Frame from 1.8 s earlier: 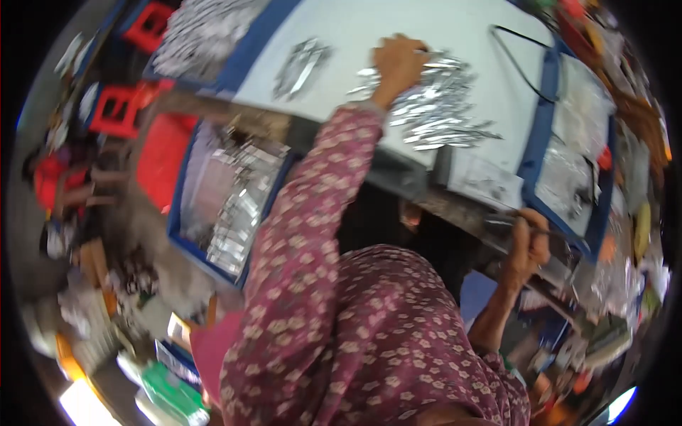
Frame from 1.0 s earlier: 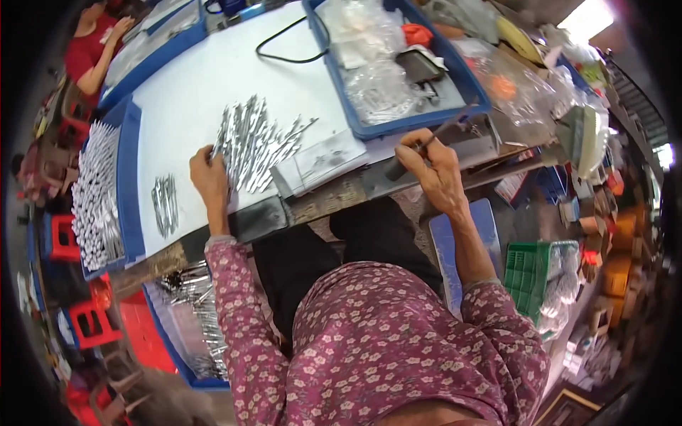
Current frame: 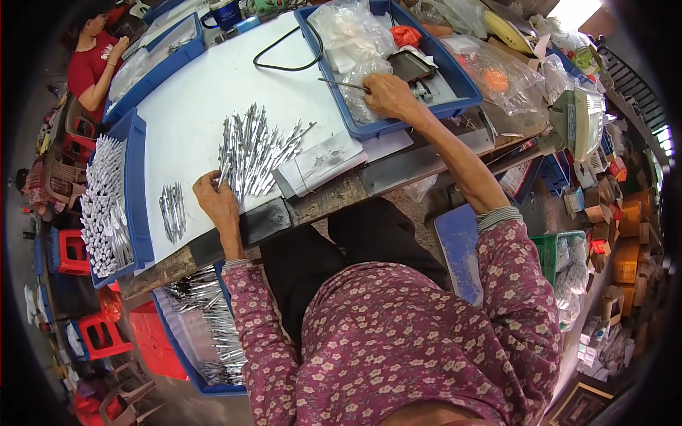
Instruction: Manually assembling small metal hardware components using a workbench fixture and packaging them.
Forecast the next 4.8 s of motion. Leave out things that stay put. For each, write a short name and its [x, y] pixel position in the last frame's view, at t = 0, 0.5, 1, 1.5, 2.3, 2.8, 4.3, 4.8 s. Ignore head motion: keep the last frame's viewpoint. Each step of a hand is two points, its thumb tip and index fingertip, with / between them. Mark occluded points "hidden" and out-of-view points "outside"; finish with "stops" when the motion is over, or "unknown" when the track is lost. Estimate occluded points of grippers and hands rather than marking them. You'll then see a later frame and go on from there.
thin metal tool with black handle: [357, 87] [382, 72] [398, 63] [356, 111] [371, 132] [376, 131] [336, 216] hidden
slim silver metal part: [222, 177] [226, 179] [242, 161] [266, 136] [324, 145] [320, 146] [305, 181] [305, 172]
small white plastic sleeve: hidden [373, 91] [378, 87] [364, 107] [336, 154] hidden [311, 181] [310, 171]
left hand: [221, 183]/[217, 173] [222, 187]/[218, 183] [218, 184]/[218, 178] [262, 156]/[260, 148] [320, 155]/[323, 151] [314, 163]/[309, 153] [296, 174]/[301, 166] [297, 172]/[301, 164]
right hand: [369, 95]/[373, 91] [388, 93]/[388, 91] [387, 89]/[385, 88] [346, 136]/[341, 135] [340, 157]/[333, 150] [345, 138]/[347, 137] [341, 191]/[324, 182] [344, 175]/[324, 169]

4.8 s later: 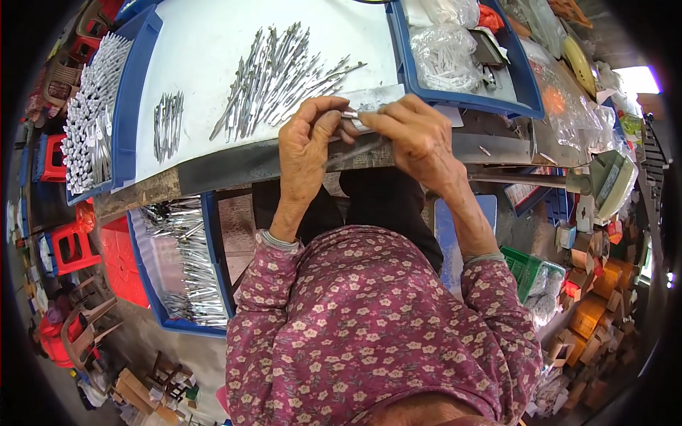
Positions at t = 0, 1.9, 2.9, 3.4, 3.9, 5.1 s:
thin metal tool with black handle: hidden [417, 84] [425, 45] [428, 47] [442, 45] [396, 165]
slim silver metal part: [347, 115] [355, 113] [252, 126] [195, 105] [185, 109] hidden
left hand: [337, 111]/[344, 104] [336, 121]/[333, 118] [264, 121]/[262, 117] [188, 126]/[186, 126] [217, 121]/[214, 116] [354, 137]/[357, 115]
right hand: [389, 133]/[371, 119] [388, 94]/[400, 87] [437, 60]/[438, 59] [437, 61]/[444, 58] [447, 62]/[452, 59] [408, 147]/[396, 129]

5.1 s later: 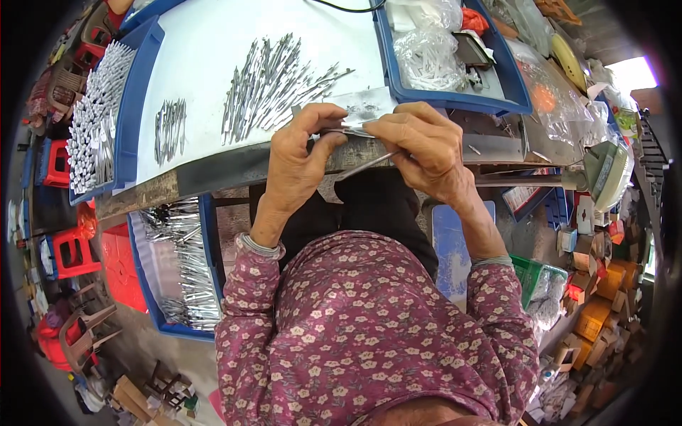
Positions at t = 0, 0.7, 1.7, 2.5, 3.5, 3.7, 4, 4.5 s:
thin metal tool with black handle: [378, 161] hidden [376, 85] [398, 84] [408, 51] [411, 49] [408, 47] [427, 52]
slim silver metal part: [345, 130] [340, 127] [340, 120] [346, 117] [214, 109] [188, 119] [182, 114] hidden
left hand: [339, 137]/[341, 115] [338, 133]/[340, 110] [332, 125]/[330, 122] [330, 124]/[328, 123] [204, 125]/[203, 126] [180, 135]/[179, 134] [190, 131]/[189, 127] [221, 133]/[221, 118]
right hand: [391, 144]/[376, 125] [392, 140]/[373, 127] [350, 100]/[359, 84] [373, 96]/[387, 89] [419, 64]/[423, 63] [419, 63]/[425, 60] [421, 61]/[426, 59] [429, 66]/[435, 68]

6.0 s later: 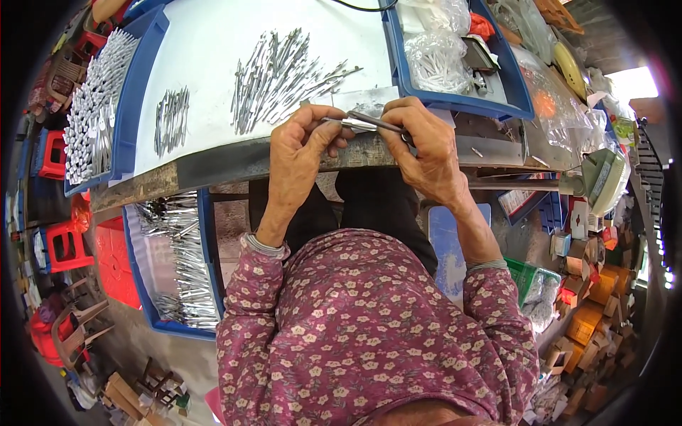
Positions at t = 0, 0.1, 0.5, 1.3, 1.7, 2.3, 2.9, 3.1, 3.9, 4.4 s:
thin metal tool with black handle: [386, 125] [384, 125] [369, 122] [362, 110] [377, 78] [380, 83] [436, 91] [473, 91] [417, 53] [419, 52]
slim silver metal part: [350, 125] [348, 125] [349, 125] [346, 119] [340, 120] [344, 116] [352, 116] [366, 114] [205, 102] [193, 107]
left hand: [334, 121]/[341, 115] [333, 121]/[340, 115] [334, 114]/[342, 111] [334, 123]/[333, 117] [335, 123]/[334, 118] [337, 123]/[335, 120] [333, 121]/[331, 118] [344, 123]/[343, 116] [194, 123]/[193, 121] [225, 109]/[221, 106]
right hand: [386, 134]/[391, 124] [384, 134]/[389, 125] [381, 132]/[386, 125] [381, 117]/[383, 108] [355, 94]/[350, 80] [358, 104]/[372, 98] [406, 93]/[414, 92] [443, 90]/[449, 88] [435, 67]/[435, 63] [430, 67]/[436, 64]

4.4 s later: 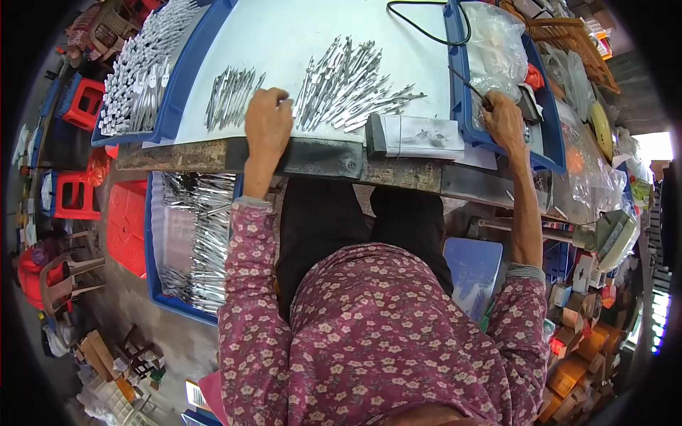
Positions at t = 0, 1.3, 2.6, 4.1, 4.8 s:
thin metal tool with black handle: [476, 92] [487, 120] [452, 147] [421, 194] [463, 112]
slim silver metal part: hidden [285, 80] [415, 152] [409, 149] [405, 141]
small white plastic sleeve: hidden [457, 123] [435, 155] [410, 150] hidden
left hand: [286, 102]/[282, 98] [273, 98]/[270, 95] [407, 147]/[407, 142] [400, 135]/[407, 143] [394, 142]/[392, 138]
right hand: [483, 108]/[489, 106] [457, 135]/[457, 124] [438, 155]/[432, 141] [438, 178]/[424, 155] [428, 111]/[422, 99]

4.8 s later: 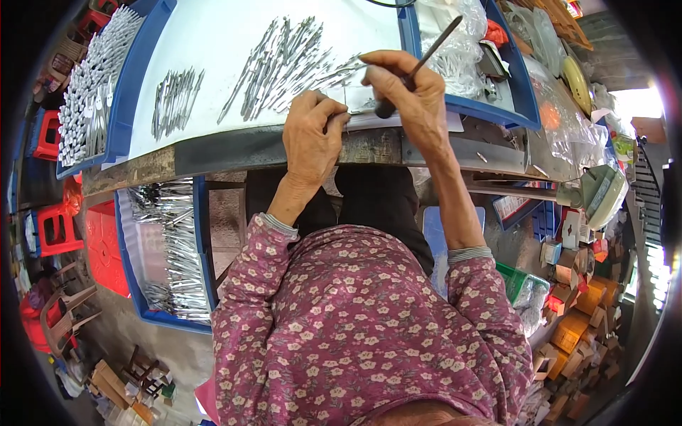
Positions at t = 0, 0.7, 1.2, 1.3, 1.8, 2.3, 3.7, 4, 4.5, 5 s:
thin metal tool with black handle: [413, 71] [398, 86] [439, 89] [459, 88] [439, 53] [434, 57] [427, 54] [435, 54] [474, 44] [396, 106]
slim silver metal part: [354, 113] [351, 114] [367, 115] [377, 110] [345, 95] [200, 83] stops
slim silver metal part: hidden hidden hidden hidden hidden hidden [228, 86] [225, 106] [327, 120] [352, 121]
small white plastic sleeve: hidden hidden hidden hidden hidden hidden hidden hidden [452, 50] [377, 119]
left hand: [342, 115]/[340, 112] [346, 117]/[343, 114] [343, 114]/[342, 111] [349, 114]/[347, 108] [317, 104]/[317, 99] [203, 100]/[201, 101] [217, 100]/[215, 94] [241, 93]/[238, 88] [340, 122]/[336, 107] [347, 125]/[348, 95]
right hand: [373, 76]/[366, 65] [367, 100]/[382, 93] [403, 90]/[414, 90] [431, 81]/[433, 84] [451, 70]/[447, 64] [448, 71]/[448, 68] [443, 70]/[444, 68] [445, 71]/[445, 67] [451, 62]/[447, 57] [383, 132]/[376, 107]

